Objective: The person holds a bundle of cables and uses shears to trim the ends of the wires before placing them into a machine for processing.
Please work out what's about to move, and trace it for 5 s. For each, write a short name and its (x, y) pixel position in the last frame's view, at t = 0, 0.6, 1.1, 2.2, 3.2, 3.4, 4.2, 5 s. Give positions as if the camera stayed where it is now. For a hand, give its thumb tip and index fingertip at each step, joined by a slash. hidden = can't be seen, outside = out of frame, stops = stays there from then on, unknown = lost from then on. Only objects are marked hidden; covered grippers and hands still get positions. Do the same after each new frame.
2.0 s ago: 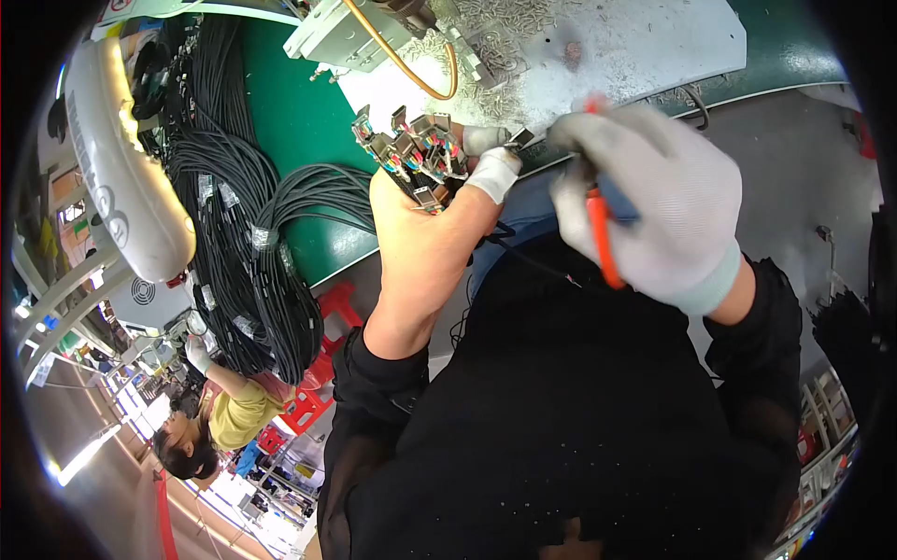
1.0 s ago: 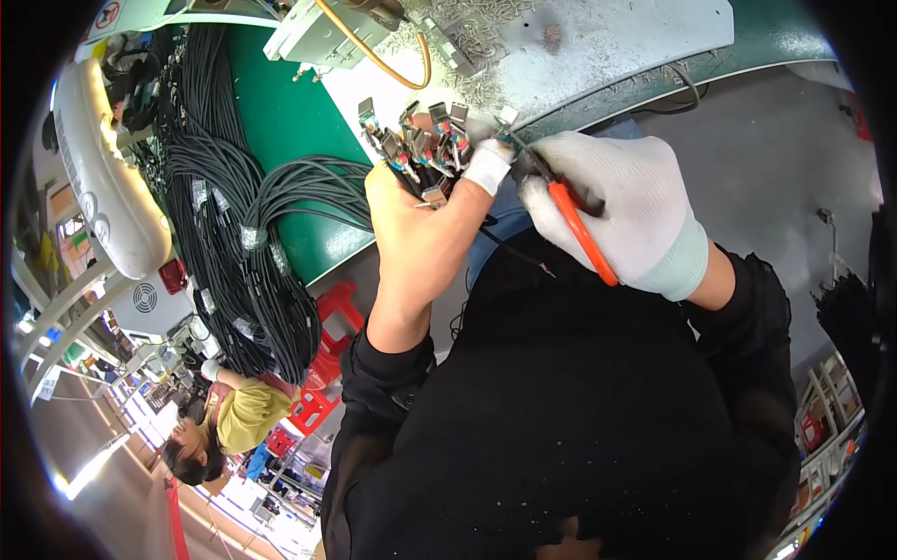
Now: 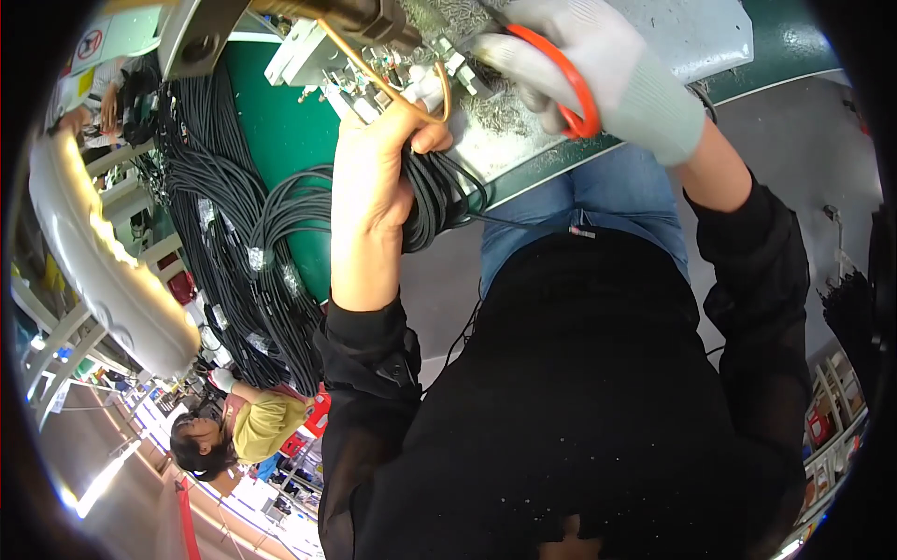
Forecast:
orange-handled shears: (544, 59) (517, 36) (512, 39) (517, 235) (520, 228) (520, 227) (544, 210) (523, 42)
bundle of black cables with connectors: (399, 147) (396, 121) (389, 128) (374, 223) (380, 212) (383, 213) (398, 168) (393, 119)
left hand: (422, 92)/(423, 94) (432, 81)/(428, 82) (432, 76)/(415, 84) (450, 201)/(431, 184) (459, 194)/(433, 176) (463, 189)/(438, 169) (439, 149)/(445, 150) (432, 75)/(425, 71)
right hand: (487, 43)/(540, 72) (451, 36)/(508, 71) (459, 38)/(508, 80) (528, 228)/(519, 194) (532, 215)/(527, 182) (529, 216)/(526, 185) (523, 198)/(550, 194) (498, 66)/(489, 46)

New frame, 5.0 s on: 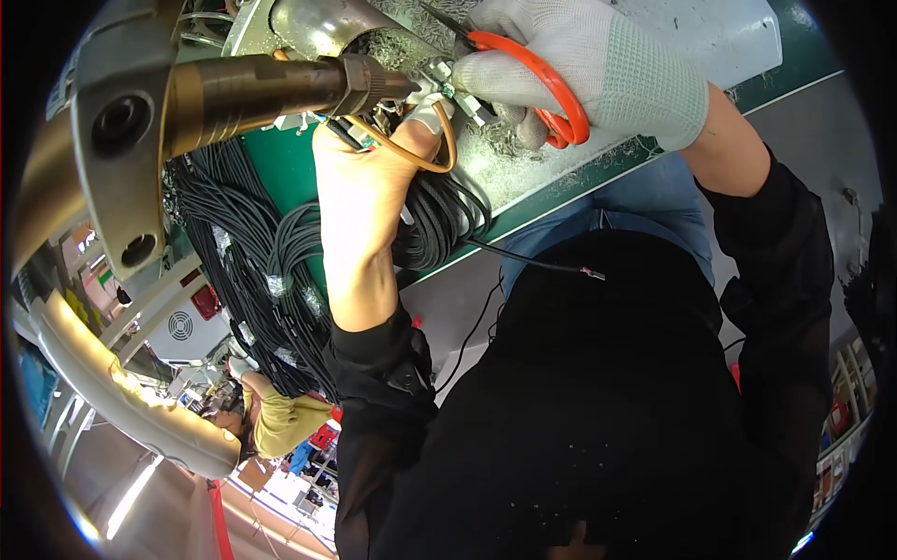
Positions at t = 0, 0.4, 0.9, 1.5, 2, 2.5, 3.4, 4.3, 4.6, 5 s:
orange-handled shears: (521, 63) (513, 59) (515, 65) (516, 67) (598, 136) (489, 276) (658, 311) (610, 264) (630, 256) (627, 265)
bundle of black cables with connectors: (392, 157) (392, 159) (384, 159) (387, 162) (368, 203) (383, 240) (498, 322) (467, 249) (468, 243) (475, 251)
left hand: (427, 107)/(421, 100) (416, 112)/(420, 111) (439, 115)/(423, 120) (439, 123)/(425, 126) (361, 157)/(370, 147) (410, 209)/(415, 175) (579, 334)/(583, 321) (541, 254)/(538, 239) (559, 228)/(538, 204) (569, 235)/(542, 208)
right hand: (498, 91)/(484, 73) (498, 110)/(488, 85) (477, 98)/(497, 84) (468, 84)/(500, 95) (549, 146)/(573, 159) (479, 257)/(468, 238) (629, 306)/(638, 325) (576, 263)/(578, 228) (628, 232)/(626, 198) (625, 243)/(625, 209)

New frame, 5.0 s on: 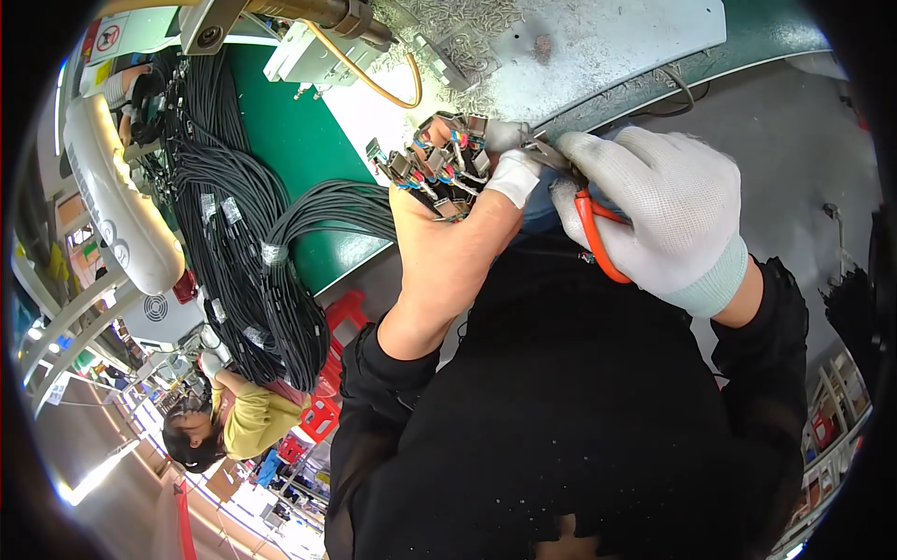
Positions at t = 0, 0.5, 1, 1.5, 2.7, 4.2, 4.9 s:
orange-handled shears: (584, 202) (585, 210) (605, 210) (575, 193) (491, 33) (519, 233) (633, 189)
bundle of black cables with connectors: (440, 175) (446, 179) (452, 187) (441, 164) (374, 119) (375, 172) (456, 237)
left hand: (524, 162)/(500, 141) (531, 176)/(495, 144) (541, 155)/(501, 117) (520, 153)/(505, 138) (415, 77)/(415, 83) (404, 140)/(416, 147) (523, 213)/(522, 187)
right hand: (582, 186)/(576, 144) (582, 195)/(576, 154) (575, 219)/(570, 189) (558, 168)/(577, 154) (435, 39)/(486, 69) (527, 219)/(513, 199) (578, 180)/(601, 216)

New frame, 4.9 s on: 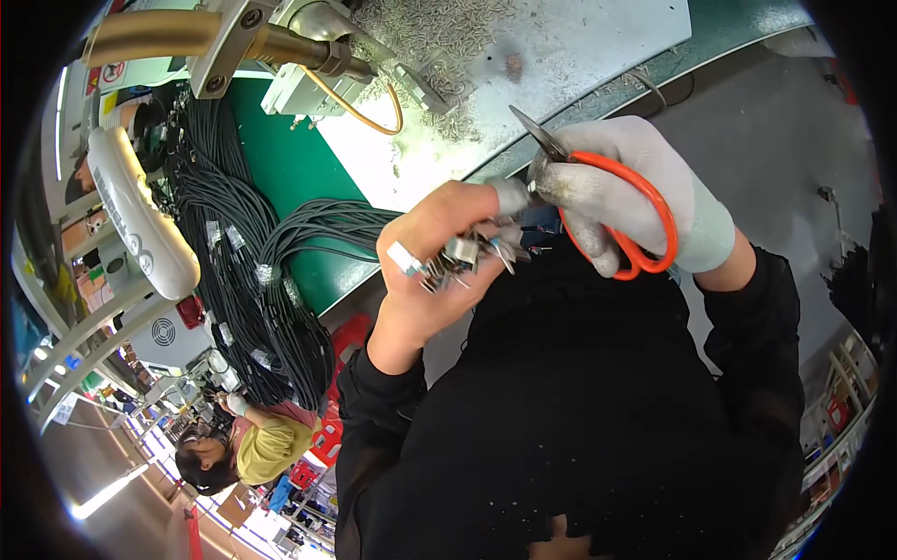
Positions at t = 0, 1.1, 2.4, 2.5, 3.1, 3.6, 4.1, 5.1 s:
orange-handled shears: (600, 189) (539, 188) (532, 215) (532, 216) (548, 213) (531, 216) (515, 219) (460, 64)
bundle of black cables with connectors: (442, 249) (384, 190) (403, 189) (409, 192) (423, 197) (419, 196) (407, 190) (385, 187)
left hand: (503, 223)/(498, 198) (456, 180)/(442, 160) (468, 191)/(453, 171) (474, 187)/(458, 172) (485, 190)/(457, 159) (481, 190)/(463, 174) (442, 190)/(445, 187) (409, 127)/(404, 126)
right hand: (545, 186)/(573, 218) (518, 169)/(509, 130) (508, 224)/(522, 210) (509, 218)/(523, 203) (516, 220)/(531, 210) (509, 216)/(522, 200) (493, 214)/(517, 212) (421, 75)/(458, 92)

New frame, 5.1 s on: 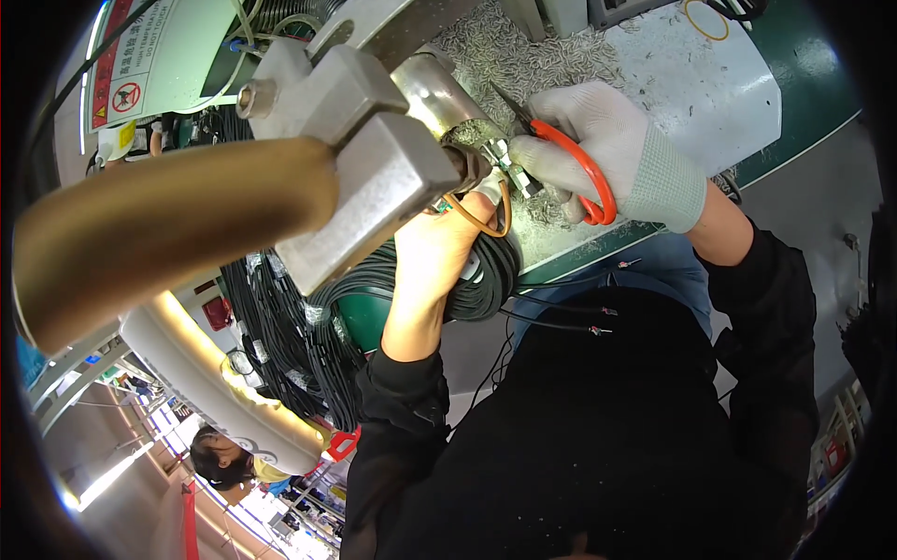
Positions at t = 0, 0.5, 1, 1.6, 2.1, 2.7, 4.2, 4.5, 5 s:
orange-handled shears: (561, 147) (557, 151) (560, 147) (638, 287) (590, 326) (626, 336) (584, 314) (583, 326) (666, 302)
bundle of black cables with connectors: (455, 252) (450, 248) (452, 236) (498, 317) (517, 312) (492, 320) (455, 320) (453, 318) (472, 327)
left hand: (486, 192)/(478, 186) (483, 187)/(481, 178) (485, 175)/(484, 176) (547, 322)/(543, 317) (578, 319)/(567, 278) (553, 328)/(546, 297) (526, 301)/(506, 282) (525, 300)/(505, 288) (537, 313)/(525, 303)
right hand: (518, 155)/(552, 176) (515, 151)/(547, 179) (516, 148)/(543, 172) (603, 279)/(618, 251) (570, 315)/(579, 286) (601, 314)/(615, 291) (552, 296)/(567, 271) (580, 303)/(582, 286) (633, 300)/(644, 274)

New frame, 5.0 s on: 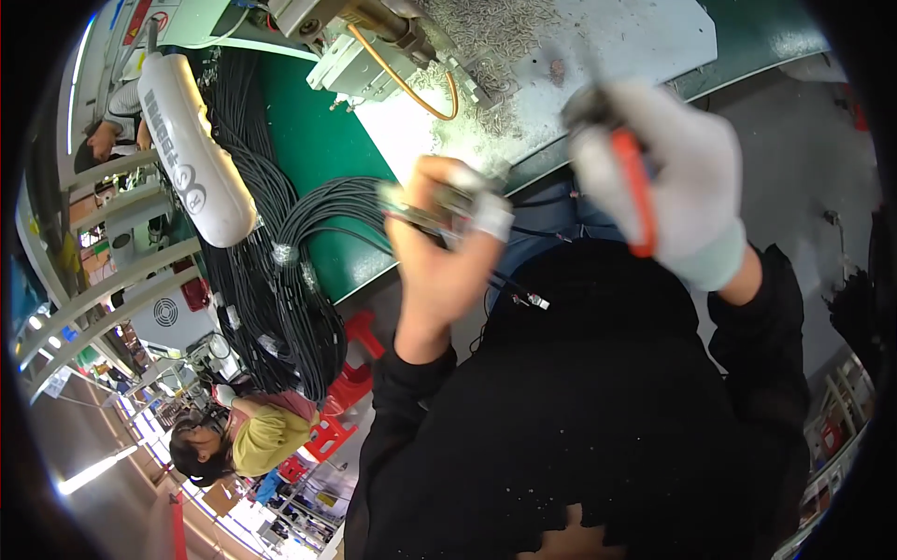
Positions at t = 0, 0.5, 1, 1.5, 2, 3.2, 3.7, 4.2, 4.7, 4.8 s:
orange-handled shears: (625, 161) (541, 198) (559, 204) (561, 205) (560, 201) (520, 57) (516, 61) (597, 120) (490, 225) (540, 189)
bundle of black cables with connectors: (435, 214) (425, 185) (419, 175) (425, 174) (440, 174) (409, 132) (412, 152) (380, 166) (412, 174) (424, 180)
left hand: (500, 200)/(487, 185) (490, 175)/(465, 160) (494, 166)/(459, 175) (498, 166)/(463, 166) (506, 162)/(493, 165) (448, 89)/(446, 99) (447, 95)/(444, 98) (407, 116)/(422, 131) (437, 151)/(451, 149) (464, 172)/(473, 163)
right hand: (591, 160)/(597, 136) (542, 179)/(535, 152) (530, 212)/(531, 200) (548, 199)/(542, 169) (547, 188)/(543, 167) (468, 63)/(499, 82) (473, 71)/(496, 87) (556, 128)/(573, 124) (474, 212)/(475, 189) (494, 193)/(499, 178)

